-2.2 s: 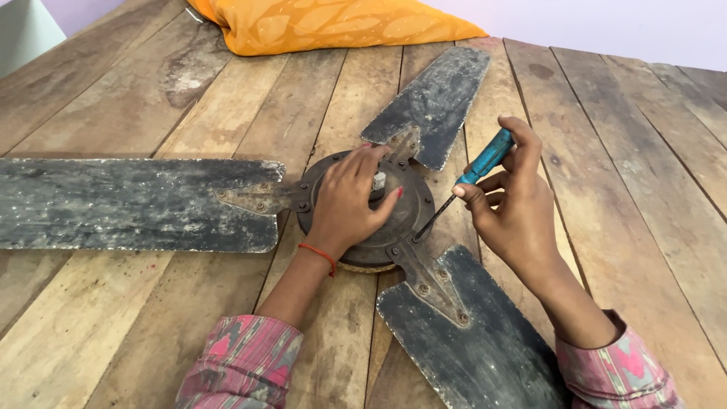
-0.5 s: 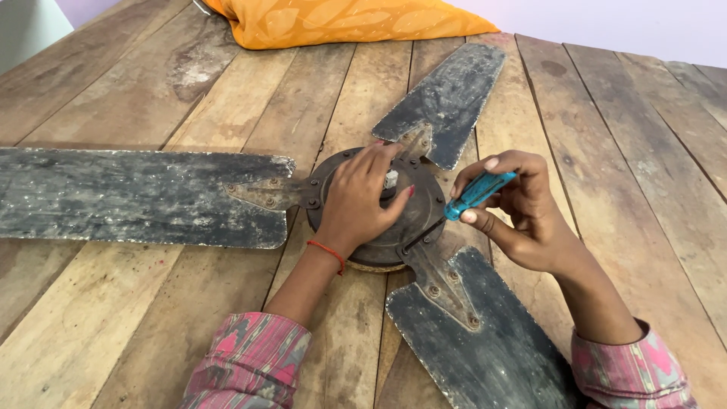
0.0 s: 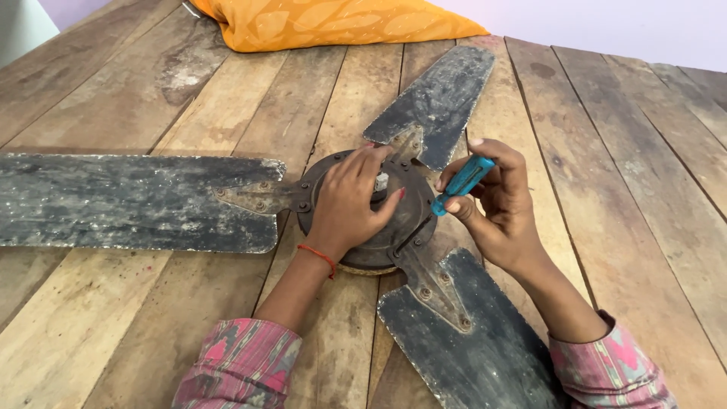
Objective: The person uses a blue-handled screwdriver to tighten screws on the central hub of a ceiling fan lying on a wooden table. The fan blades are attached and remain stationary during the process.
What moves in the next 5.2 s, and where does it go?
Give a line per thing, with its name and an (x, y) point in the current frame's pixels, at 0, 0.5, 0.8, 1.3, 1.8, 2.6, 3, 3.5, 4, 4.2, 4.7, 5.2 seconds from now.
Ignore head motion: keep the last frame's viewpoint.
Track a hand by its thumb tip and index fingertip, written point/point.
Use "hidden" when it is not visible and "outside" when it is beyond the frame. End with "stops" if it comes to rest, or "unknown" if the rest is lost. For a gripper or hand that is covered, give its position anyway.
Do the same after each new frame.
blue-handled screwdriver: (446, 200) (430, 203) (426, 196) (431, 195) (437, 200) (410, 204) (416, 198) (434, 178) (452, 175) (455, 173) stops
right hand: (445, 202)/(471, 149) (432, 199)/(440, 152) (423, 196)/(438, 138) (424, 190)/(450, 134) (445, 194)/(454, 151) (409, 218)/(402, 159) (400, 216)/(422, 137) (409, 185)/(453, 108) (437, 186)/(472, 110) (441, 183)/(477, 107) stops

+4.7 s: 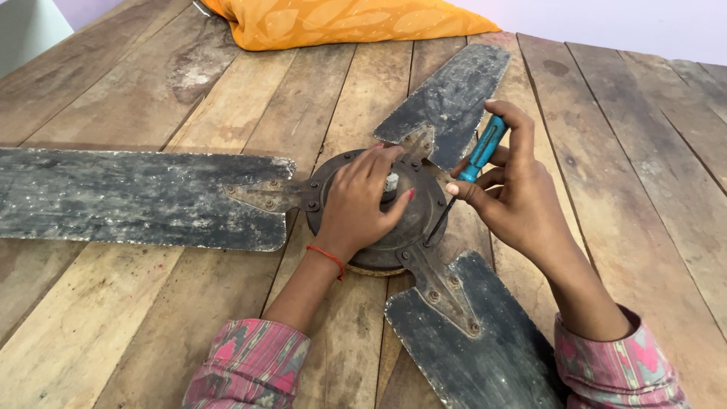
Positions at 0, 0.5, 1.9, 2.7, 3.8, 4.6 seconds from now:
blue-handled screwdriver: (468, 174) (471, 173) (462, 183) (462, 189) (436, 198) (436, 192)
right hand: (453, 185)/(491, 107) (454, 184)/(496, 107) (459, 193)/(480, 116) (457, 196)/(490, 125) (443, 196)/(440, 139) (421, 199)/(448, 131)

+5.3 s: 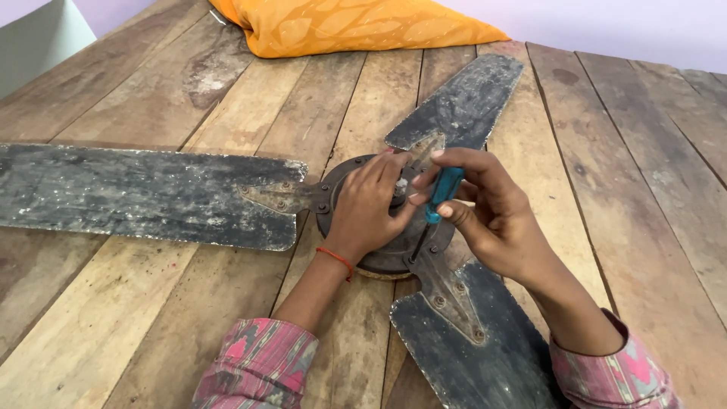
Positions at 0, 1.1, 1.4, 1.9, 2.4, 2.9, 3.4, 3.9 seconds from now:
blue-handled screwdriver: (435, 210) (438, 192) (449, 178) (496, 160) (499, 151) (483, 150) (483, 148) (465, 149)
right hand: (437, 206)/(433, 161) (420, 200)/(453, 127) (435, 196)/(464, 116) (495, 153)/(521, 100) (498, 143)/(528, 96) (478, 167)/(503, 89) (464, 170)/(506, 89) (460, 158)/(475, 91)

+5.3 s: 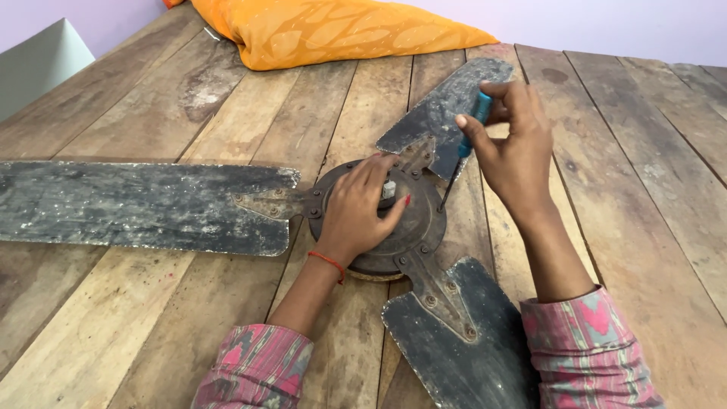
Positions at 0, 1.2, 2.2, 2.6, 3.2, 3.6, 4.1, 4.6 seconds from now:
blue-handled screwdriver: (466, 147) (469, 147) (467, 173) (465, 174) (451, 173) (449, 188) (444, 190) (442, 193)
left hand: (404, 197)/(394, 159) (403, 197)/(394, 158) (402, 195)/(393, 157) (403, 195)/(394, 156) (451, 211)/(441, 184) (442, 210)/(452, 211) (442, 212)/(457, 210) (439, 214)/(438, 184)
right hand: (458, 117)/(483, 95) (467, 117)/(502, 93) (459, 185)/(491, 111) (449, 186)/(490, 111) (434, 183)/(460, 118) (455, 166)/(457, 132) (462, 168)/(462, 136) (444, 172)/(452, 134)

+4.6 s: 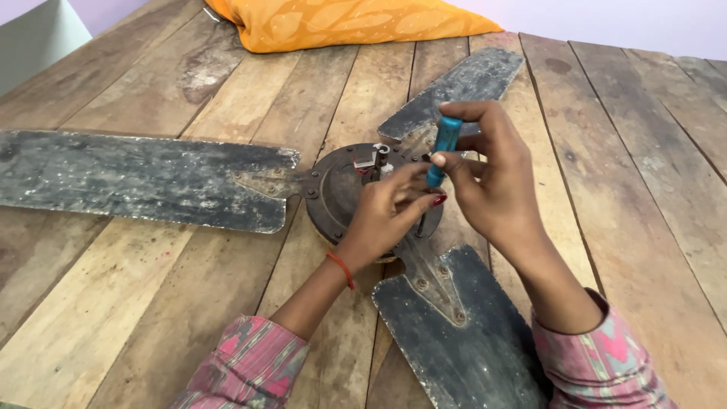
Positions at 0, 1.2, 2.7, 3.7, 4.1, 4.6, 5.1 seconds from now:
blue-handled screwdriver: (436, 174) (425, 184) (411, 179) (400, 174) (403, 172) (411, 184) (413, 174)
left hand: (434, 197)/(433, 168) (415, 208)/(424, 192) (412, 197)/(425, 192) (404, 212)/(409, 208) (403, 214)/(413, 199) (413, 214)/(422, 213) (411, 212)/(406, 198)
right hand: (438, 153)/(447, 114) (420, 166)/(451, 124) (416, 170)/(401, 107) (379, 179)/(401, 118) (382, 175)/(418, 102) (411, 183)/(401, 129) (400, 181)/(406, 125)

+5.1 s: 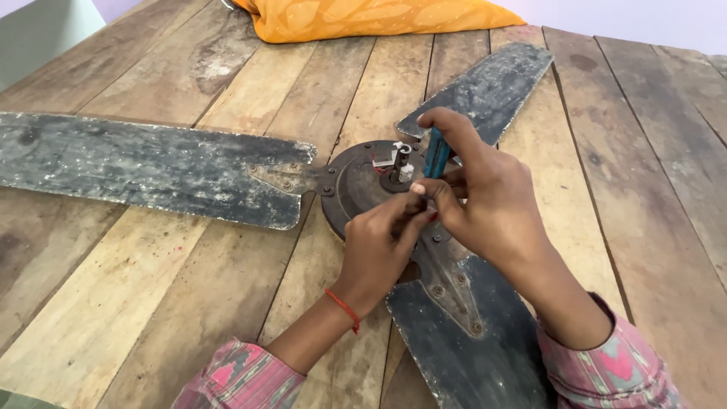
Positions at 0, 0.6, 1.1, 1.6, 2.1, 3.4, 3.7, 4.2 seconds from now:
blue-handled screwdriver: (432, 174) (431, 184) (428, 187) (442, 184) (439, 191) (440, 194) (430, 196) (433, 188)
left hand: (427, 212)/(422, 198) (420, 212)/(427, 197) (416, 215)/(424, 196) (428, 213)/(435, 196) (428, 217)/(439, 210) (431, 210)/(442, 211) (427, 213)/(442, 213) (436, 220)/(428, 214)
right hand: (417, 181)/(427, 121) (431, 170)/(407, 103) (420, 174)/(427, 120) (424, 169)/(458, 114) (443, 172)/(430, 138) (442, 173)/(423, 142) (438, 185)/(429, 163) (440, 171)/(431, 136)

